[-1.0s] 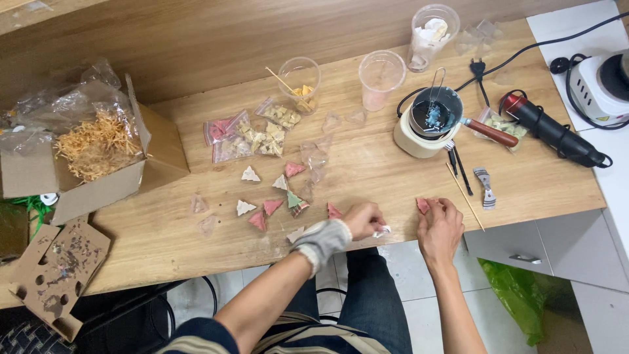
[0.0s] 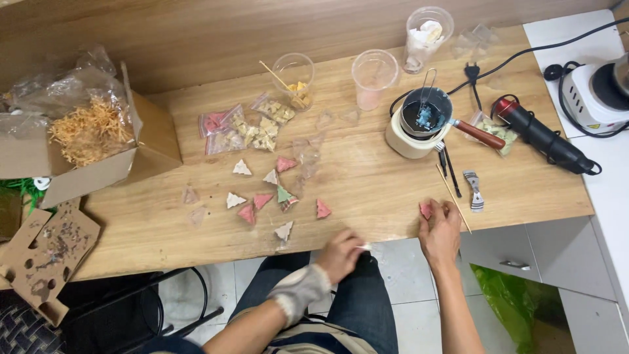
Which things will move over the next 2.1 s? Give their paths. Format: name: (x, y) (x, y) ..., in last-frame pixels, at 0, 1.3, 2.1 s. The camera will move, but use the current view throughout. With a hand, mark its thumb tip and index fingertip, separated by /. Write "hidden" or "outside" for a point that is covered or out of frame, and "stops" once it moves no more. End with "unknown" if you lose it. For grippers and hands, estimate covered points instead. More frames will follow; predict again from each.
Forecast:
crumpled white tissue: (365, 247) (354, 230) (416, 209)
left hand: (362, 250)/(363, 245) (355, 237)/(353, 230) (415, 213)/(415, 208)
right hand: (420, 217)/(429, 203) (384, 266)/(385, 255) (418, 268)/(419, 259)

